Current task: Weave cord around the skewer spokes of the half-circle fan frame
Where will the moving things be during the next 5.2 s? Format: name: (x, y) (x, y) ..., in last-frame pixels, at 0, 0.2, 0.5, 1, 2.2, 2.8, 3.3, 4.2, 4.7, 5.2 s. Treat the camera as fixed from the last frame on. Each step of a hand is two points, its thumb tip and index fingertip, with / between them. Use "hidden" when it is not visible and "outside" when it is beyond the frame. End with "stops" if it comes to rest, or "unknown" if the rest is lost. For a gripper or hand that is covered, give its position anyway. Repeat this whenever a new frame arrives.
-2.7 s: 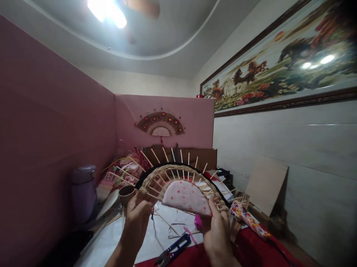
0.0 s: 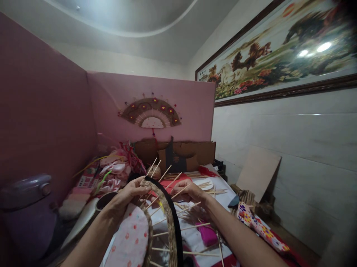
black cord strand: (172, 194) (173, 187) (176, 178) (176, 178) (180, 175) (175, 196) (174, 196) (174, 189) (178, 180) (177, 180)
left hand: (153, 189)/(154, 184) (154, 190)/(155, 182) (159, 191)/(160, 181) (159, 190)/(160, 174) (160, 193)/(159, 182) (154, 187)/(156, 181) (153, 189)/(156, 178) (150, 191)/(155, 177) (150, 190)/(154, 177) (147, 191)/(151, 177)
right hand: (173, 191)/(178, 195) (175, 182)/(174, 187) (180, 174)/(181, 179) (180, 177)/(182, 182) (186, 169)/(187, 173) (179, 198)/(177, 197) (178, 195)/(177, 194) (177, 192)/(177, 192) (183, 181)/(185, 182) (182, 181)/(184, 181)

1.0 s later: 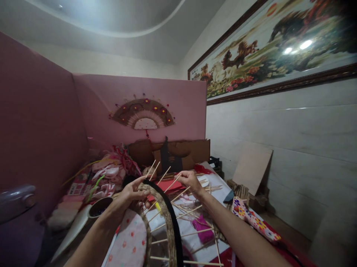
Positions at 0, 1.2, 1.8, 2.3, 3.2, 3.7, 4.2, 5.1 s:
half-circle fan frame with skewer spokes: (152, 228) (152, 230) (147, 225) (146, 226) (145, 229) (143, 229) (142, 229) (140, 228)
black cord strand: (171, 179) (174, 175) (170, 196) (169, 197) (169, 190) (172, 180) (171, 181) (166, 196)
left hand: (152, 193)/(154, 176) (154, 195)/(153, 184) (148, 189)/(149, 183) (147, 191)/(149, 180) (144, 194)/(149, 179) (143, 193)/(148, 179) (140, 194)/(145, 180) (137, 191)/(143, 174)
right hand: (175, 177)/(177, 182) (179, 169)/(181, 173) (174, 198)/(172, 197) (173, 196)/(172, 194) (172, 193)/(172, 192) (177, 181)/(179, 182) (177, 181)/(179, 181) (173, 199)/(168, 195)

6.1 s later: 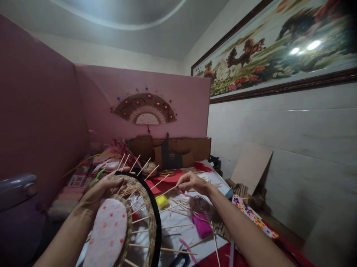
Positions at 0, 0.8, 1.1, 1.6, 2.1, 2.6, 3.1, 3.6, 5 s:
half-circle fan frame with skewer spokes: (132, 219) (131, 219) (130, 219) (132, 217) (132, 216) (135, 219) (142, 222) (146, 222) (147, 227)
black cord strand: (173, 186) (172, 188) (171, 187) (162, 194) (158, 194) (160, 197) (163, 193) (164, 193) (167, 190)
brown cup: (101, 200) (101, 200) (101, 200) (101, 200) (101, 200) (101, 200) (101, 200) (101, 200) (92, 196)
left hand: (125, 182)/(129, 165) (123, 181)/(125, 166) (122, 181)/(125, 165) (119, 180)/(121, 165) (117, 180)/(116, 172) (122, 181)/(124, 172) (128, 171)/(124, 167) (151, 208)/(157, 206) (102, 193)/(98, 184)
right hand: (179, 188)/(177, 190) (176, 191)/(176, 190) (177, 190)/(175, 190) (168, 199)/(164, 196) (164, 196)/(158, 195) (159, 195)/(161, 206) (163, 193)/(176, 199) (163, 192)/(176, 198) (166, 191)/(178, 197)

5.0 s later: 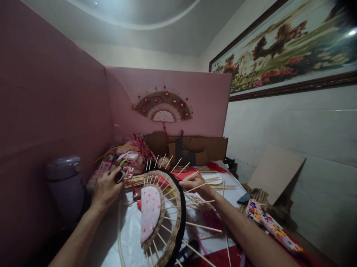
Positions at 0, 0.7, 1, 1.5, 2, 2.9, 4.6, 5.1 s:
half-circle fan frame with skewer spokes: (162, 211) (162, 212) (163, 210) (164, 211) (161, 209) (154, 212) (131, 199) (134, 193)
black yarn ball: hidden hidden hidden hidden hidden hidden (185, 197) (170, 153)
black cord strand: (180, 182) (180, 183) (180, 182) (180, 183) (177, 182) (180, 183) (177, 226) hidden
brown cup: (117, 179) (123, 184) (123, 183) (123, 188) (123, 188) (123, 188) hidden hidden
left hand: (124, 178)/(121, 170) (129, 185)/(129, 177) (128, 185)/(129, 174) (171, 192)/(175, 186) (167, 189)/(169, 175) (164, 190)/(168, 176) (135, 169)/(131, 152) (142, 176)/(141, 158)
right hand: (180, 183)/(190, 190) (180, 183)/(191, 190) (180, 183)/(190, 190) (180, 182)/(189, 189) (180, 180)/(181, 190) (183, 187)/(184, 185) (184, 210)/(186, 191) (166, 157)/(174, 151)

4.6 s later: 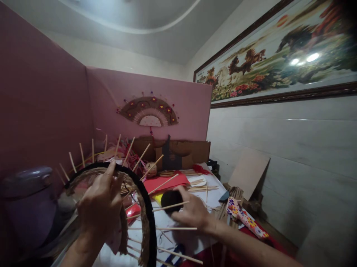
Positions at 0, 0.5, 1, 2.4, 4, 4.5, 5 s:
half-circle fan frame with skewer spokes: (114, 211) (118, 204) (113, 203) (120, 206) (121, 196) stops
black yarn ball: (172, 202) (158, 159) hidden hidden hidden hidden hidden
black cord strand: (165, 234) hidden hidden (173, 209) stops
brown and black cardboard piece: (174, 159) (174, 159) (174, 159) (170, 159) (171, 150) stops
left hand: (120, 178)/(116, 160) (128, 185)/(127, 166) (122, 186)/(121, 167) (129, 187)/(131, 170) stops
right hand: (171, 216)/(173, 196) (153, 163)/(161, 156) (160, 159)/(159, 157) (176, 162)/(174, 155) unknown

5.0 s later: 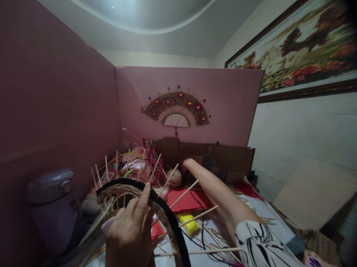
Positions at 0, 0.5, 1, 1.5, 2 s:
half-circle fan frame with skewer spokes: (139, 225) (141, 226) (143, 227) (143, 233) (138, 236)
black yarn ball: hidden (170, 150) (154, 180) hidden hidden
black cord strand: (202, 236) (203, 228) (203, 233) (222, 263) (222, 263)
brown and black cardboard piece: (215, 167) (215, 167) (215, 167) (215, 167) (216, 185)
right hand: (171, 152)/(172, 148) (173, 150)/(173, 146) (156, 172)/(158, 171) (222, 183)/(214, 174) (225, 191)/(216, 182)

